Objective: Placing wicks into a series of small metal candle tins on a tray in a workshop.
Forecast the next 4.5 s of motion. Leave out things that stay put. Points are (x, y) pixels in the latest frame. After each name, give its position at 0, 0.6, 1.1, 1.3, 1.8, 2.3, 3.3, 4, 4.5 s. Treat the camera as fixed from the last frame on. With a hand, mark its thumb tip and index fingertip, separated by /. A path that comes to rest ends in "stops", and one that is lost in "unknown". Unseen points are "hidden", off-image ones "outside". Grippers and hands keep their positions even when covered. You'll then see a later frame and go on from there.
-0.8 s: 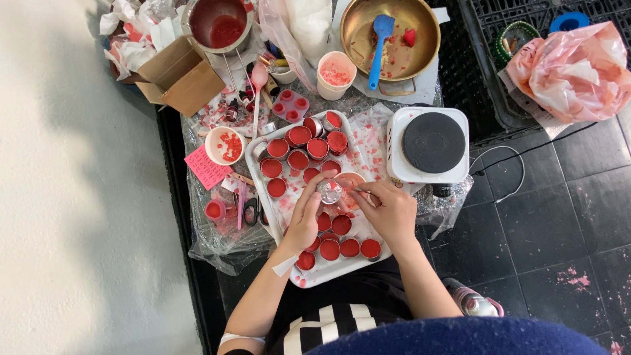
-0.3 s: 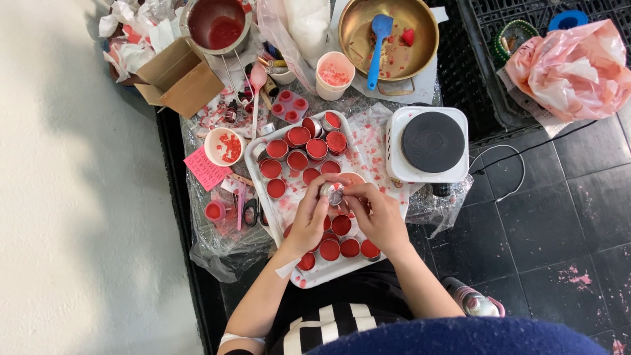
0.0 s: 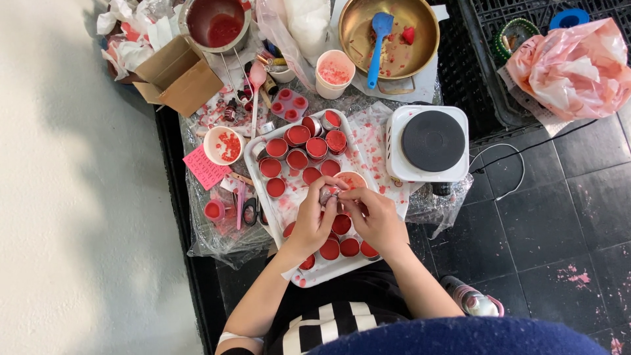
left hand: (335, 199)/(336, 180) (337, 200)/(337, 187) (337, 203)/(338, 190) (338, 203)/(338, 192) (340, 209)/(338, 195) (338, 205)/(336, 190) (336, 197)/(337, 177) (341, 201)/(337, 187) (344, 206)/(340, 191)

